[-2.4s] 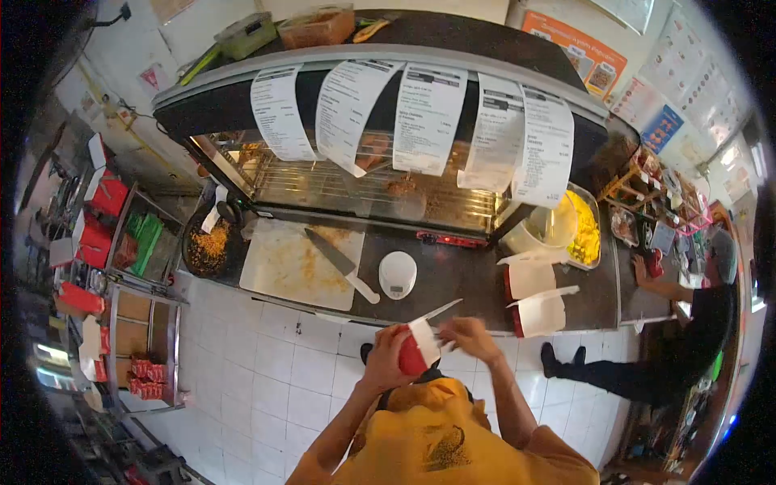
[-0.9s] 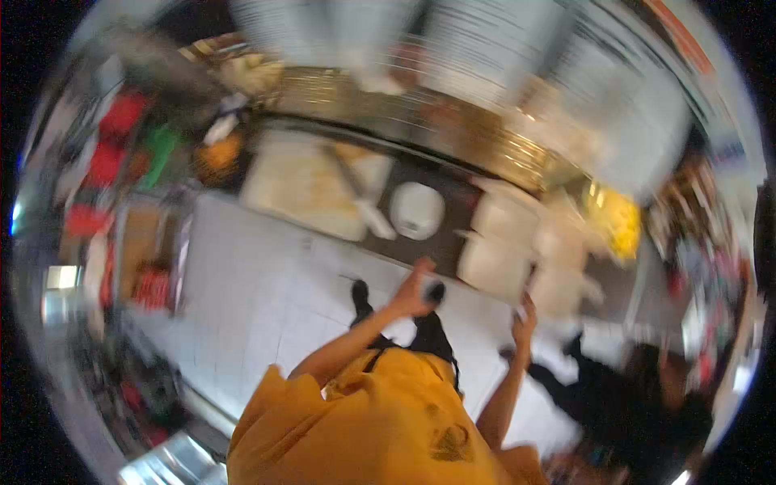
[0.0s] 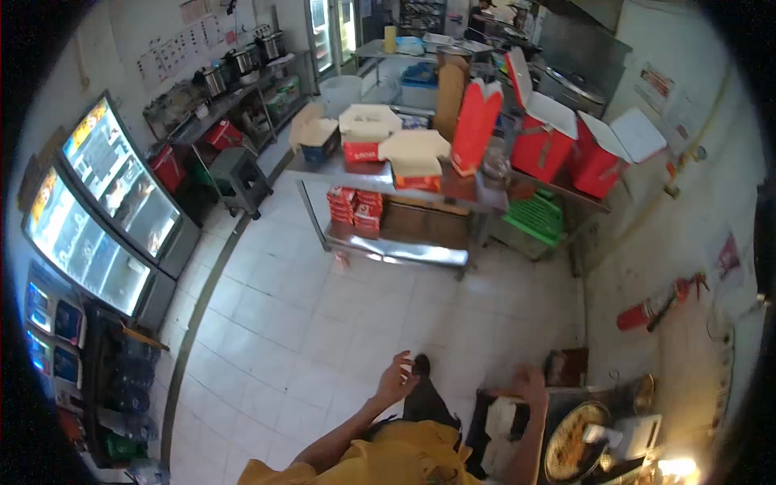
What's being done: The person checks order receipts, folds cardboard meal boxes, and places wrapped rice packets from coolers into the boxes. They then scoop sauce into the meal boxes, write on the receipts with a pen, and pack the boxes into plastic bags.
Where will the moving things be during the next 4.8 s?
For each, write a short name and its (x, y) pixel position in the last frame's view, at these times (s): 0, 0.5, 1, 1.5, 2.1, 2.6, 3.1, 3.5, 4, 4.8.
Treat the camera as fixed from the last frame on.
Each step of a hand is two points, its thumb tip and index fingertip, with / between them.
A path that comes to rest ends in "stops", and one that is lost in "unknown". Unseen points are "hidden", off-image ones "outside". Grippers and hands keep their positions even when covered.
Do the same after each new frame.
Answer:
red and white cardboard meal box: (367, 136) (363, 120) (347, 60) (367, 285) outside hidden hidden hidden hidden hidden
red and white cardboard meal box: (367, 133) (363, 118) (349, 60) (368, 288) outside hidden hidden hidden hidden hidden
red and white cardboard meal box: (367, 130) (364, 115) (352, 57) (361, 286) outside hidden hidden hidden hidden hidden
left hand: (418, 380)/(409, 355) (317, 220)/(305, 212) (352, 114)/(348, 92) (361, 277)/(432, 271) outside unknown
right hand: (511, 377)/(512, 370) (348, 144)/(352, 136) (334, 90)/(337, 84) (403, 315)/(419, 297) outside unknown

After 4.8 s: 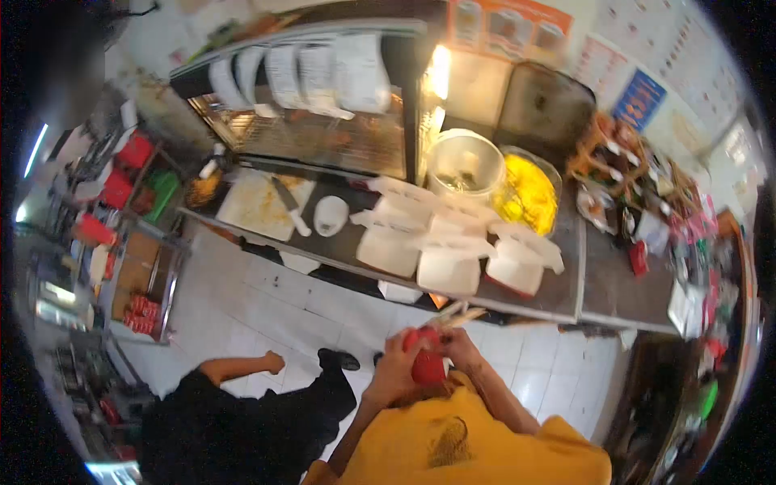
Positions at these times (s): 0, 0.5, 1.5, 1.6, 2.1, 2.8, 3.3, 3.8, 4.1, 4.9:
red and white cardboard meal box: (427, 355) (526, 312) (509, 284) stops
red and white cardboard meal box: (427, 353) (368, 331) (208, 293) (198, 280) (119, 304) hidden hidden hidden hidden hidden
left hand: (442, 387)/(426, 336) (375, 363)/(345, 324) (186, 316)/(179, 289) (181, 293)/(180, 284) (121, 310)/(124, 314) (155, 253)/(161, 253) (120, 240)/(121, 241) (194, 133)/(199, 124) (207, 116)/(207, 103) (110, 202)/(112, 198)
right hand: (427, 342)/(426, 339) (507, 299)/(510, 295) (230, 288)/(233, 279) (209, 271)/(213, 262) (117, 249)/(122, 240) (144, 260)/(155, 262) (205, 326)/(214, 327) (270, 303)/(276, 305) (297, 289)/(302, 290) (310, 305)/(313, 308)

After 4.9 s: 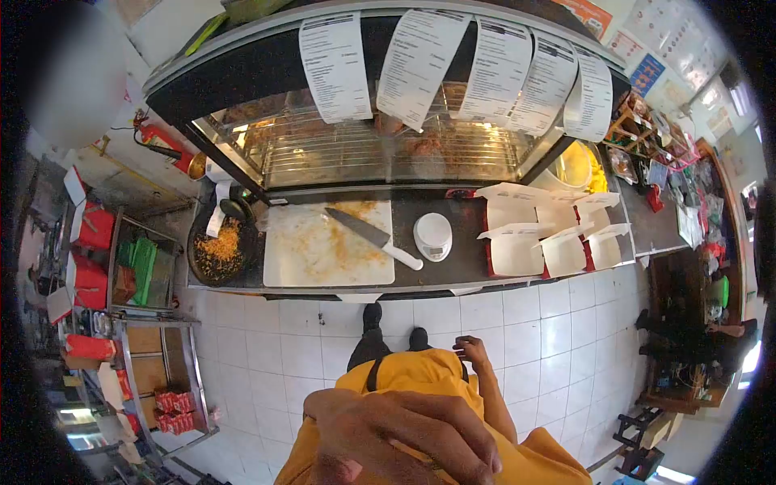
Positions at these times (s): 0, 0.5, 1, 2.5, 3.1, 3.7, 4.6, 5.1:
left hand: outside outside outside outside outside outside (416, 165)/(385, 116) (431, 153)/(399, 99)
right hand: (459, 340)/(456, 340) (466, 337)/(463, 336) (459, 337)/(457, 337) (464, 354)/(462, 353) (473, 366)/(470, 364) (477, 359)/(475, 358) (463, 357)/(459, 356) (451, 362)/(451, 357)

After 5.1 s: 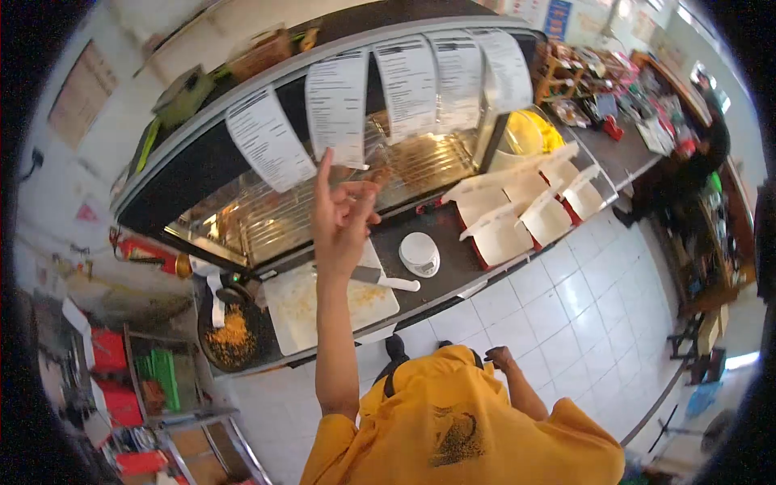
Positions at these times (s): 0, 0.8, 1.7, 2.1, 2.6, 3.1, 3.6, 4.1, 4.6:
left hand: (373, 190)/(330, 152) (450, 189)/(412, 143) (514, 192)/(478, 145) (442, 292)/(417, 261) (180, 433)/(169, 408) unknown
right hand: (483, 361)/(482, 357) (492, 368)/(491, 372) (516, 361)/(513, 362) (498, 366)/(495, 367) (331, 370)/(333, 368) (256, 372)/(260, 371) (167, 366)/(170, 363) (87, 346)/(84, 345) (94, 345)/(90, 344)

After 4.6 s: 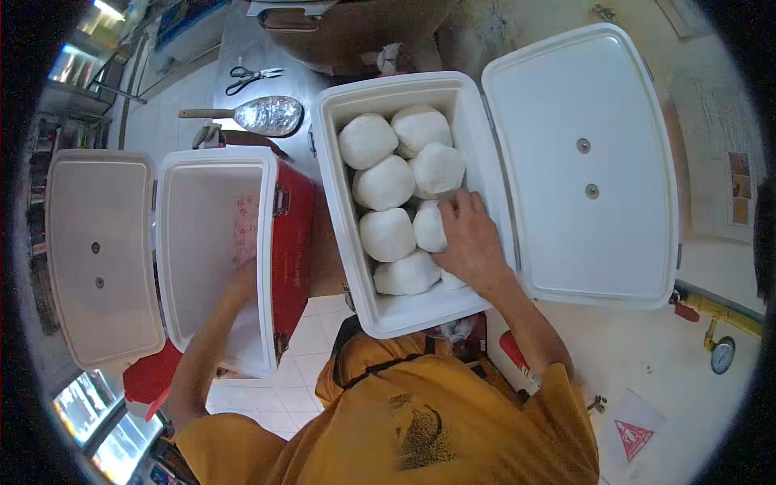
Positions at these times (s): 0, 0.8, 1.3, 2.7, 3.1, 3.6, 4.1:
pink printed rice packet: (221, 311) (172, 304) (195, 345) (368, 152) (388, 180) (384, 187) (438, 213)
white wrapped rice packet: (387, 234) (387, 233) (388, 226) (388, 259) (371, 246) (402, 282) (498, 288)
white wrapped rice packet: (384, 183) (384, 183) (386, 183) hidden hidden (392, 236) (461, 266)
left hand: (277, 274)/(274, 266) (176, 328)/(175, 290) (176, 358)/(195, 289) (376, 164)/(365, 139) (407, 189)/(403, 175) (399, 187)/(413, 172) (463, 206)/(467, 192)
right hand: (444, 247)/(447, 202) (374, 274)/(395, 208) (372, 218)/(408, 182) (414, 287)/(395, 236) (397, 290)/(383, 240) (425, 328)/(421, 260) (515, 313)/(502, 261)

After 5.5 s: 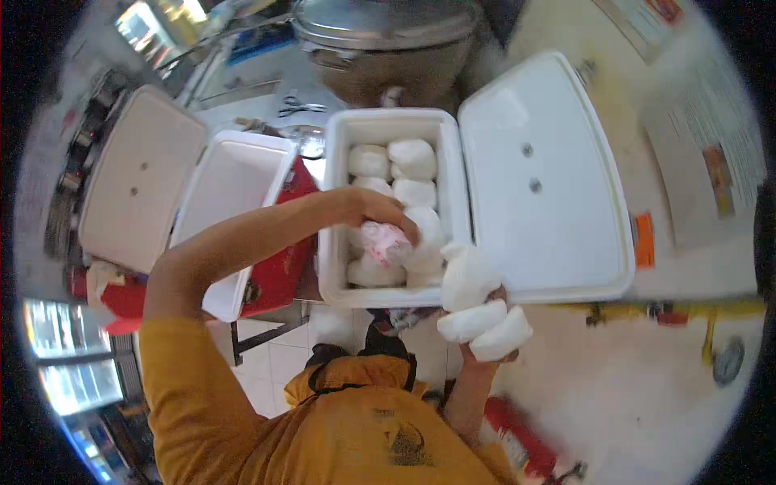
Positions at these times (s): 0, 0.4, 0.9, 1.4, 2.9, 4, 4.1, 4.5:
pink printed rice packet: (386, 242) (396, 241) (215, 316) (215, 483) outside outside stops
white wrapped rice packet: (501, 335) (477, 320) (249, 431) (148, 448) outside outside stops
white wrapped rice packet: (472, 321) (448, 309) (407, 317) (159, 454) outside outside outside hidden
white wrapped rice packet: (469, 278) (438, 271) (233, 416) (156, 456) outside outside stops
pair of white wrapped rice packets: (423, 240) (434, 231) (229, 278) (192, 475) outside outside stops
left hand: (415, 240)/(416, 239) (435, 239)/(437, 249) (212, 310)/(247, 269) (200, 484)/(193, 470) outside outside stops
right hand: (511, 344)/(498, 295) (479, 318)/(460, 287) (306, 286)/(292, 273) (154, 456)/(159, 458) outside outside stops

